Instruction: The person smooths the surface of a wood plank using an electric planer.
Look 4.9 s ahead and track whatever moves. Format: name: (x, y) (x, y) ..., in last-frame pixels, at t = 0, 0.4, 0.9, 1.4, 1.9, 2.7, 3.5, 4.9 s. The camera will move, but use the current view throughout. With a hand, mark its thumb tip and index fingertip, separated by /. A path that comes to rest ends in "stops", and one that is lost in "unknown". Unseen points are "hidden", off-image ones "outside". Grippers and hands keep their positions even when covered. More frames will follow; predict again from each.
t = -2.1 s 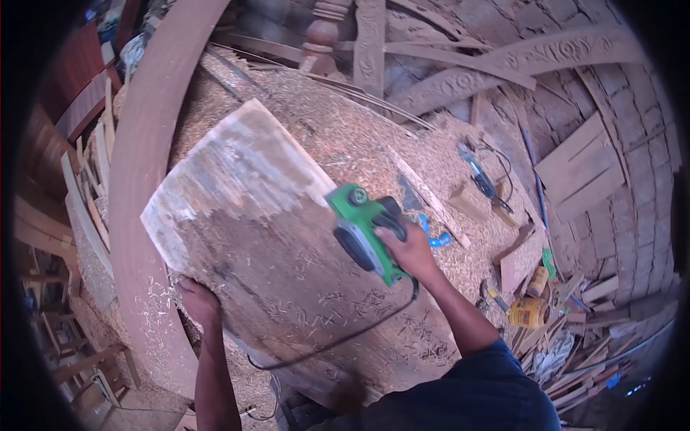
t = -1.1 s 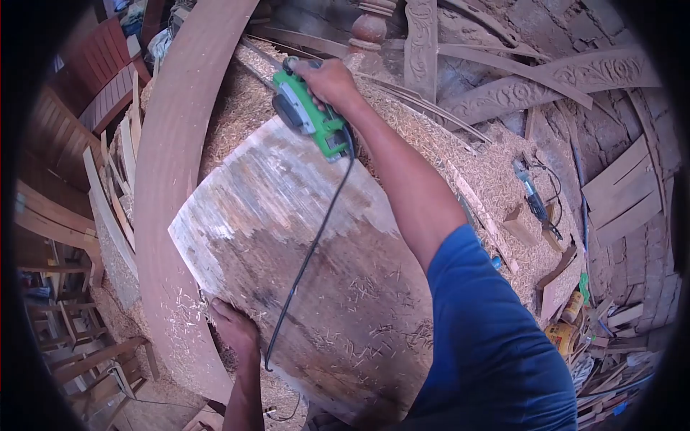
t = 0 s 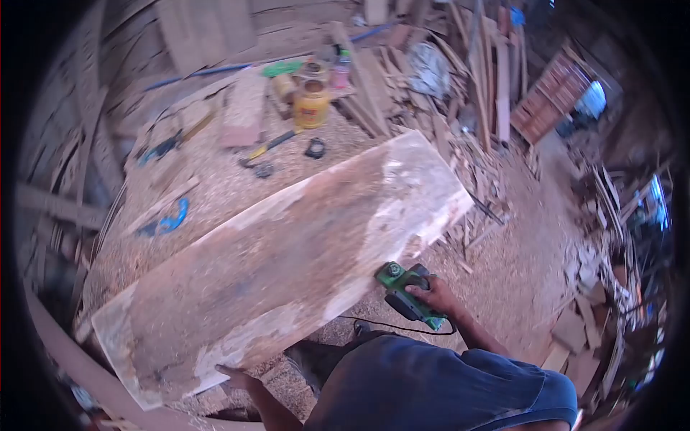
green electric planer: (410, 293) (470, 317) (468, 321) (463, 296) (457, 268) (430, 270) hidden (412, 187)
large thick wood plank: (286, 264) (314, 244) (290, 258) (279, 271) (285, 273) (310, 250) (290, 276) (244, 257)
left hand: (215, 364)/(220, 367) (242, 355)/(252, 342) (248, 360)/(247, 342) (249, 362)/(251, 341) (253, 362)/(256, 340) (250, 368)/(260, 348) (251, 364)/(263, 345) (178, 303)/(181, 306)
right hand: (408, 290)/(413, 285) (474, 301)/(471, 307) (470, 302)/(461, 309) (438, 258)/(430, 269) (437, 252)/(428, 264) (442, 234)/(429, 235) (435, 217)/(431, 215) (437, 145)/(421, 150)

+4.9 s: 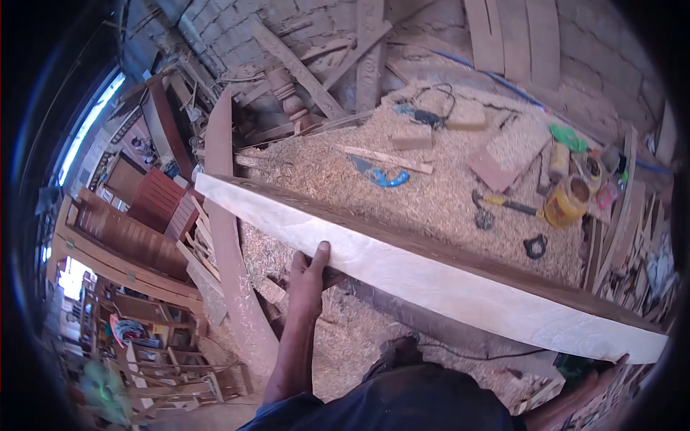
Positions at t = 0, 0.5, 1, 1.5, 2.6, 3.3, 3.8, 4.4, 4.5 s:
green electric planer: (575, 366) (596, 333) (568, 381) outside outside outside (544, 418) (549, 408) (552, 407)
large thick wood plank: (415, 275) (416, 230) (475, 211) (538, 230) (581, 244) (641, 286) (656, 305) (645, 279) (644, 279)
left hand: (324, 245)/(326, 247) (410, 174)/(380, 159) (448, 125)/(425, 132) (468, 114)/(440, 110) (535, 142)/(526, 123) (667, 258)/(668, 211) unknown
right hand: (625, 354)/(613, 343) (646, 308)/(637, 304) (607, 368)/(598, 367) outside outside outside (556, 412)/(552, 412) (546, 410)/(554, 408) (545, 413)/(557, 409)

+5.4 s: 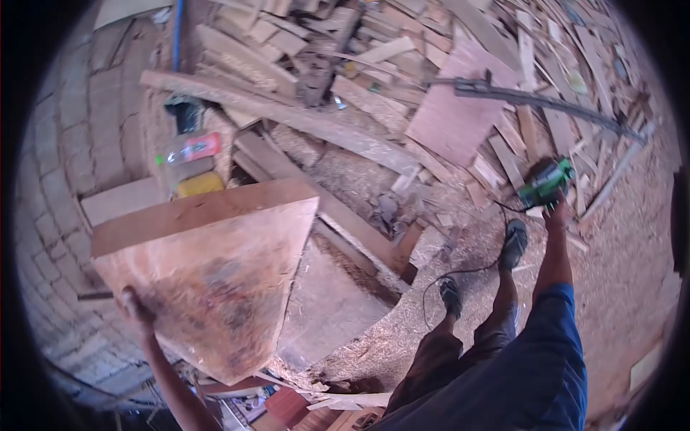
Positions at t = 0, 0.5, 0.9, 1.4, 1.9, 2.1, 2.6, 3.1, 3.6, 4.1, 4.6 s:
green electric planer: (546, 183) (545, 182) (546, 154) (548, 164) (548, 164) (548, 164) hidden hidden hidden hidden hidden
large thick wood plank: (216, 291) (237, 281) (223, 285) (191, 306) (215, 350) (229, 332) (239, 342) (237, 340) (237, 343) (237, 343) (223, 375)
left hand: (125, 288)/(127, 281) (141, 250)/(138, 248) (130, 276)/(128, 273) (131, 286)/(120, 276) (127, 311)/(122, 282) (150, 304)/(131, 290) (199, 371)/(190, 366) (200, 373)/(192, 369) (200, 375)/(192, 372) (197, 377)/(196, 372) (220, 383)/(216, 382)
right hand: (561, 190)/(556, 189) (552, 189)/(552, 191) (559, 154)/(554, 152) (504, 183)/(499, 175) (81, 268)/(70, 241) (87, 242)/(90, 214) (96, 162)/(90, 136) (96, 219)/(97, 186) (94, 205)/(97, 169) (105, 149)/(115, 108) (173, 349)/(171, 336)

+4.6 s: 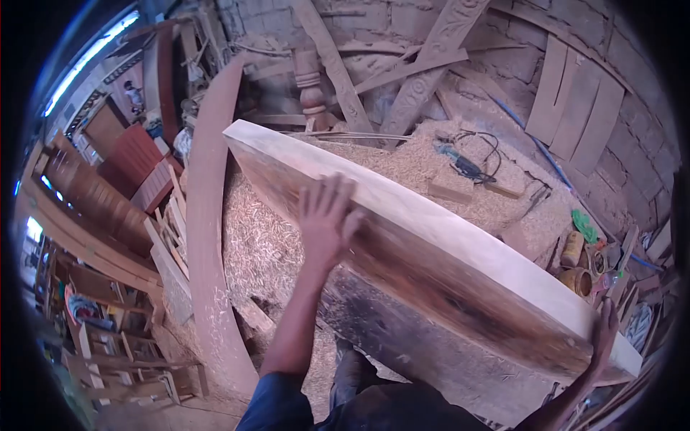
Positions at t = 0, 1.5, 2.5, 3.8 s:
large thick wood plank: (426, 259) (410, 247) (462, 351) (435, 398)
left hand: (361, 209)/(347, 181) (268, 174)/(267, 173) (315, 210)/(314, 203) (265, 224)/(266, 205)
right hand: (608, 306)/(608, 301) (586, 334)/(579, 336) (574, 406)/(567, 412) outside

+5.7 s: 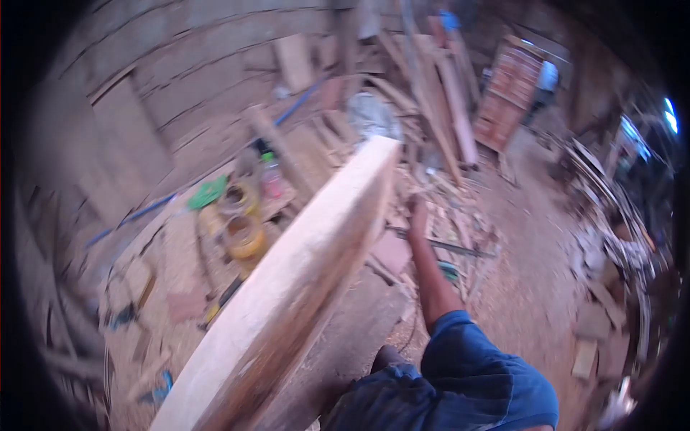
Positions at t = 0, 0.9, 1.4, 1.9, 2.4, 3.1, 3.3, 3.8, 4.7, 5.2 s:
large thick wood plank: (275, 318) (260, 359) (295, 378) (293, 386) (273, 370) (299, 329) (298, 324) (281, 347) (245, 370) (241, 379)
left hand: outside/(124, 427) (219, 337)/(193, 345) (254, 370)/(227, 373) (267, 360)/(248, 364) (242, 318)/(226, 320) (230, 293)/(228, 301) (235, 290)/(229, 298) (238, 294)/(237, 302) (246, 386)/(223, 383) (249, 408)/(232, 400)
right hand: (417, 192)/(409, 190) (378, 161)/(366, 167) (423, 182)/(410, 187) (446, 202)/(432, 207) (437, 211)/(422, 215) (414, 223)/(410, 213) (406, 217)/(398, 220) (395, 222)/(387, 226) (405, 302)/(409, 284) (425, 382)/(427, 378)

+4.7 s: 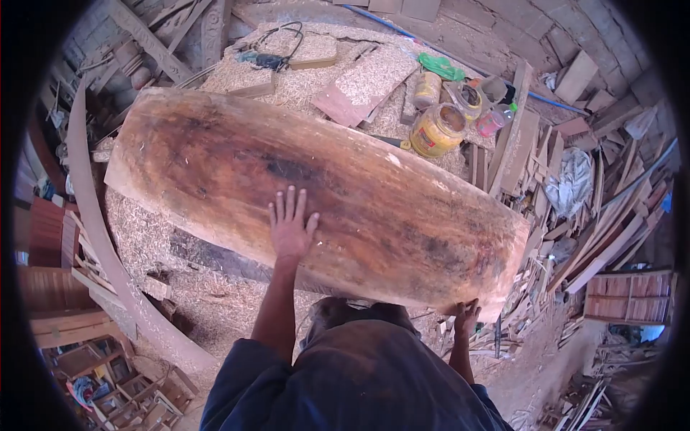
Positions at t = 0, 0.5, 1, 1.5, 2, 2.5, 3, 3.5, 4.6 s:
large thick wood plank: (318, 199) (309, 202) (297, 196) (231, 173) (197, 159) (208, 160) (205, 176) (227, 234) (269, 234)
left hand: (315, 213)/(301, 190) (289, 229)/(286, 207) (290, 229)/(286, 202) (158, 221)/(146, 223) (139, 198)/(153, 187) (144, 201)/(155, 190) (138, 226)/(148, 212) (151, 280)/(164, 274) (188, 230)/(203, 235)
right hand: (459, 305)/(476, 299) (390, 362)/(390, 361) (342, 402)/(344, 399) (323, 260)/(329, 254) (272, 102)/(282, 97) (276, 112)/(286, 117) (264, 133)/(272, 133) (255, 170)/(263, 175) (289, 252)/(318, 221)

